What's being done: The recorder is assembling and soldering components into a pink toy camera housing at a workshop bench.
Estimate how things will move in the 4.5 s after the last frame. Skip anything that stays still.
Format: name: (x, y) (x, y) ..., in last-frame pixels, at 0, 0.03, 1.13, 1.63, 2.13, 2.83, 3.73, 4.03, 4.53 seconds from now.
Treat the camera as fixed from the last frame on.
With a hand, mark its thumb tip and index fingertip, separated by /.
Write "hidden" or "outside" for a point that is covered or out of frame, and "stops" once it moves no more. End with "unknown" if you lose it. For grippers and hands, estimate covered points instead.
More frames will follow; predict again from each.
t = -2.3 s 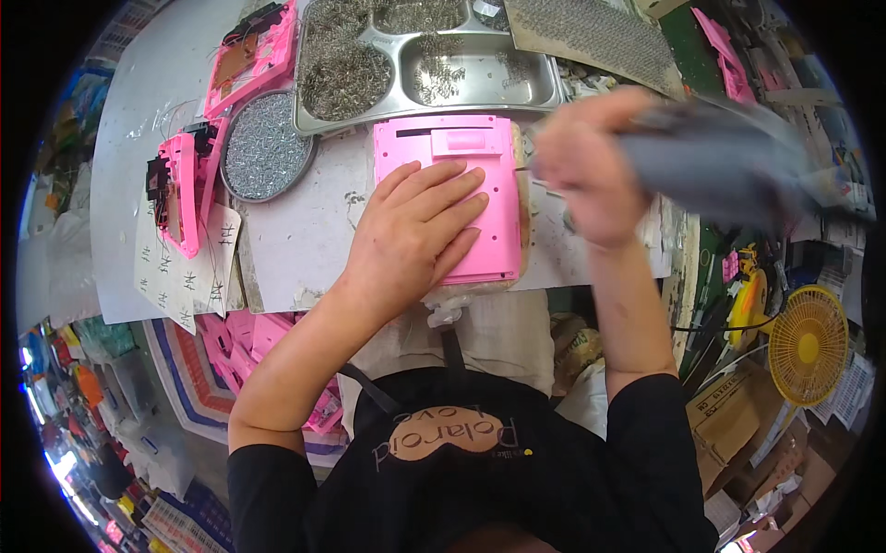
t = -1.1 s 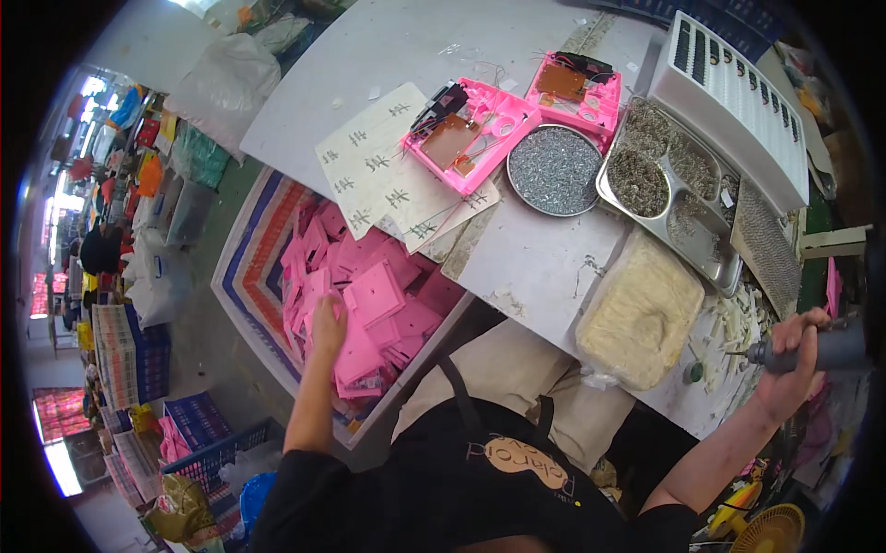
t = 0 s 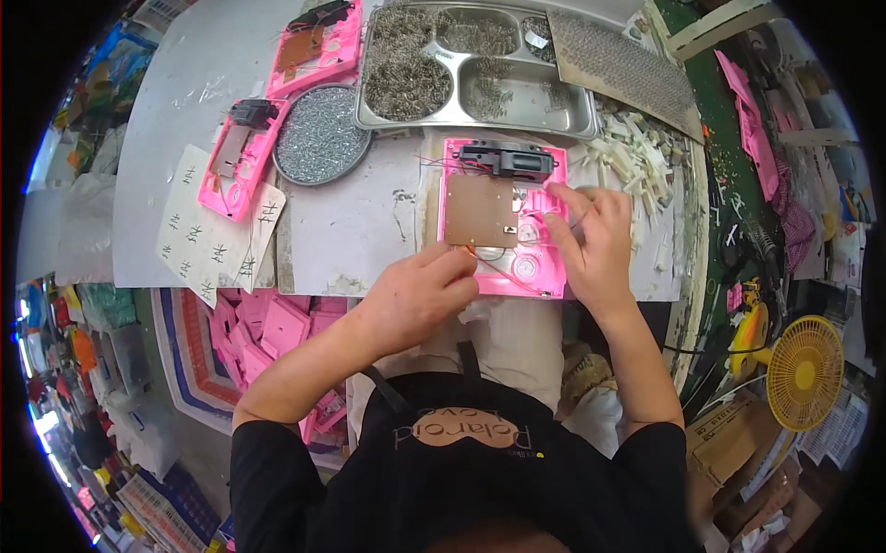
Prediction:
open pink housing with circuit board: (503, 217) (502, 217) (487, 206) (492, 207) (490, 211) (499, 218) (494, 215) (491, 210) (483, 212)
small round black speaker: hidden hidden hidden hidden hidden hidden (541, 209) (513, 253) (518, 253)
left hand: (458, 302)/(462, 294) (458, 301)/(461, 294) (487, 322)/(515, 294) (440, 338)/(428, 333) (433, 294)/(434, 280) (441, 302)/(446, 287) (435, 296)/(439, 280) (433, 291)/(437, 273) (424, 297)/(433, 276)
right hand: (548, 221)/(563, 185) (548, 219)/(561, 187) (528, 330)/(509, 293) (452, 299)/(445, 269) (561, 164)/(559, 150) outside (571, 197)/(571, 184) (526, 260)/(526, 245) (588, 224)/(586, 208)

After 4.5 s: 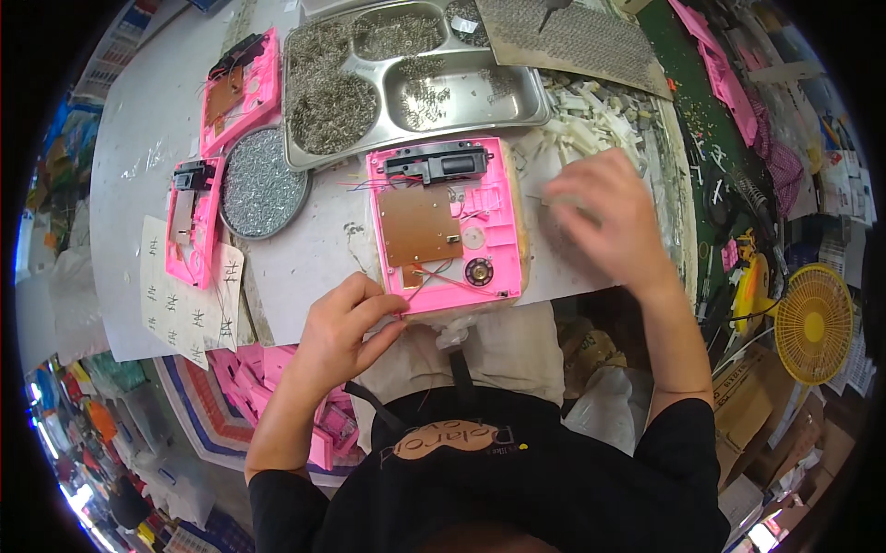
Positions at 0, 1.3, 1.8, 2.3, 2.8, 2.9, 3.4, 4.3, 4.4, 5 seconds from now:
white plastic slider with stem: hidden (544, 286) (539, 309) (532, 309) (610, 257) (601, 248) (506, 239) (493, 238) stops
left hand: (400, 325)/(403, 304) (469, 292)/(483, 270) (480, 305)/(502, 302) (505, 314)/(514, 316) (494, 212)/(483, 214) (494, 206)/(482, 205) (456, 213)/(451, 210) (465, 245)/(467, 237) (462, 248)/(467, 238) (511, 233)/(508, 205)
right hand: (559, 219)/(554, 202) (543, 312)/(546, 270) (547, 328)/(544, 301) (548, 321)/(543, 295) (609, 275)/(608, 243) (600, 265)/(599, 232) (524, 251)/(520, 225) (496, 248)/(497, 222) (558, 208)/(562, 180) (640, 198)/(654, 176)

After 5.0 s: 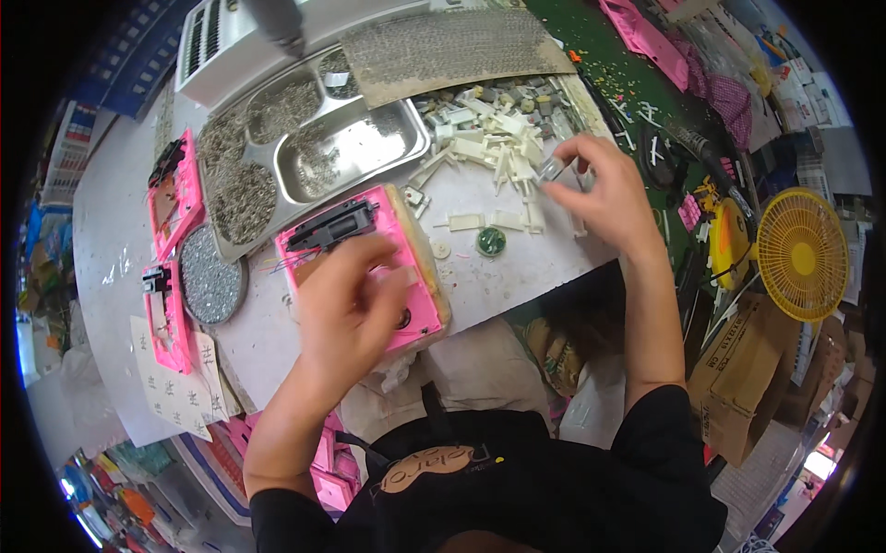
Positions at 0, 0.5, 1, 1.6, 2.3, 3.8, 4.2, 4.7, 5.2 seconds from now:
small grey square button: (551, 170) (494, 243) (540, 213) (532, 219) (463, 302) (466, 300) (411, 245) (404, 247) (399, 237)
left hand: (408, 274)/(399, 249) (461, 274)/(466, 258) (409, 81)/(401, 74) (430, 42)/(419, 41) (419, 341)/(416, 321) (399, 284)/(383, 264) (381, 342)/(374, 326) (340, 299)/(334, 288) (334, 298)/(328, 289)
right hand: (550, 189)/(560, 160) (495, 271)/(491, 231) (538, 238)/(542, 198) (533, 243)/(528, 200) (470, 317)/(450, 271) (473, 311)/(456, 288) (424, 255)/(411, 231) (417, 252)/(408, 232) (413, 242)/(404, 224)

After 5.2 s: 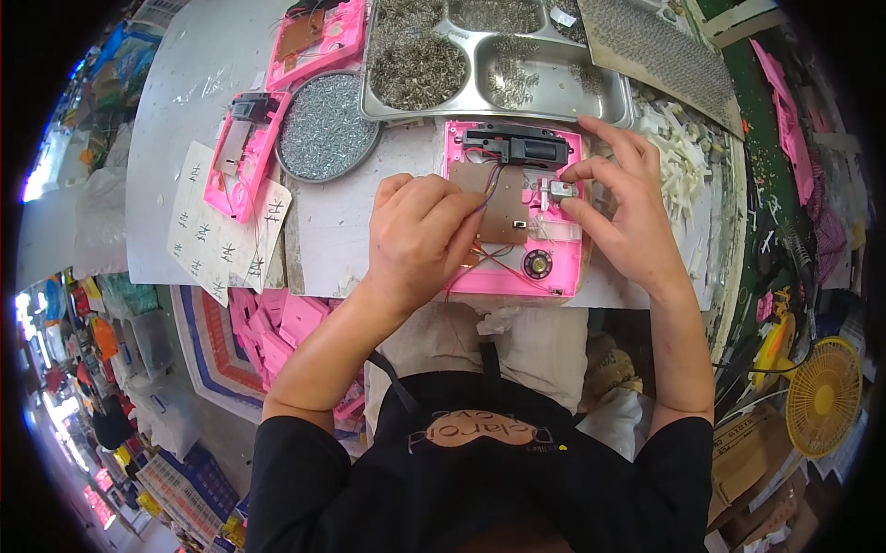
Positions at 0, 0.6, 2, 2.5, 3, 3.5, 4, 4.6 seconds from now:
black soldering iron: hidden hidden hidden (805, 325) (672, 308) (634, 274) (620, 298) (643, 290)
left hand: (472, 213)/(476, 202) (471, 207)/(470, 201) (529, 183)/(529, 173) (551, 194)/(552, 185) (545, 203)/(545, 197) stops
right hand: (575, 201)/(576, 181) (520, 189)/(516, 169) (695, 237)/(702, 230) (815, 296)/(811, 287) (665, 309)/(688, 296) (620, 279)/(644, 256) (602, 293)/(633, 285) (628, 288)/(663, 277)

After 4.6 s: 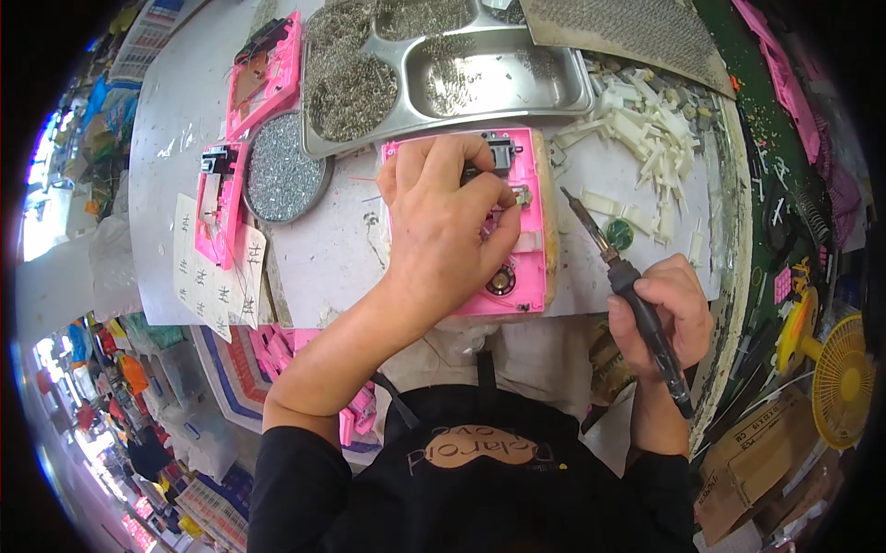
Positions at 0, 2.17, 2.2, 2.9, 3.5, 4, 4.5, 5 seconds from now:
black soldering iron: (630, 290) (629, 285) (630, 284) (663, 277) (569, 164) (518, 120) (484, 142) (589, 178)
left hand: (506, 212)/(500, 204) (510, 201)/(503, 192) (511, 201)/(504, 192) (416, 228)/(401, 209) (476, 184)/(468, 175) (472, 182)/(475, 176) (464, 191)/(464, 188) (453, 183)/(443, 180)
right hand: (607, 293)/(642, 280) (606, 287)/(640, 273) (608, 287)/(643, 274) (642, 281)/(678, 266) (532, 203)/(564, 137) (487, 164)/(501, 95) (480, 191)/(455, 131) (533, 204)/(576, 153)

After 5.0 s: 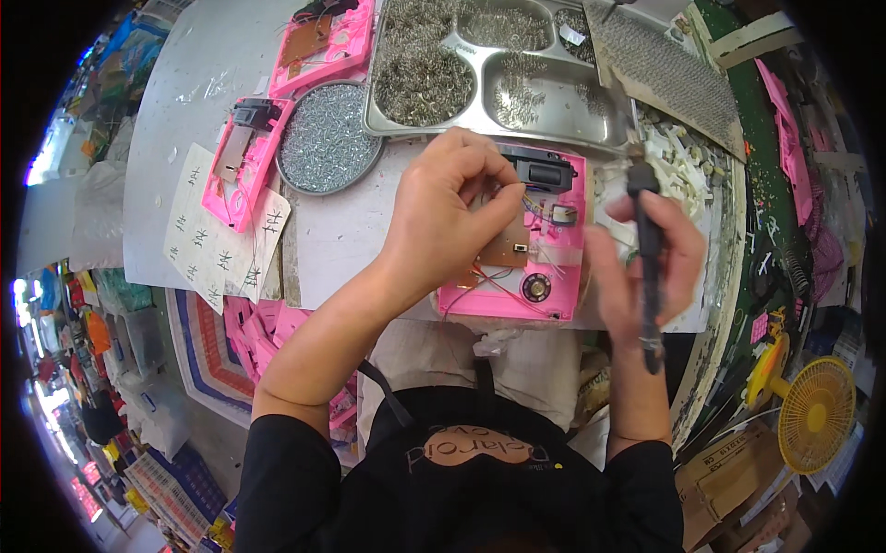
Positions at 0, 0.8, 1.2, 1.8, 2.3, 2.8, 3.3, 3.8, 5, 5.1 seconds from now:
black soldering iron: (645, 214) (593, 179) (626, 270) (604, 274) (614, 276) (604, 263) (606, 258) (626, 272) (673, 282) (673, 274)
left hand: (514, 192)/(505, 186) (516, 199)/(510, 193) (518, 198)/(508, 191) (515, 196)/(505, 189) (515, 193)/(504, 189) (514, 192)/(504, 187) (516, 194)/(507, 186) (517, 190)/(505, 187) (538, 265)/(556, 252) (542, 256)/(554, 247)
right hand: (589, 226)/(644, 193) (544, 204)/(577, 159) (610, 282)/(634, 254) (586, 275)/(606, 261) (596, 280)/(616, 263) (597, 266)/(607, 247) (594, 263)/(609, 243) (615, 281)/(634, 258) (657, 303)/(685, 275) (649, 300)/(680, 265)

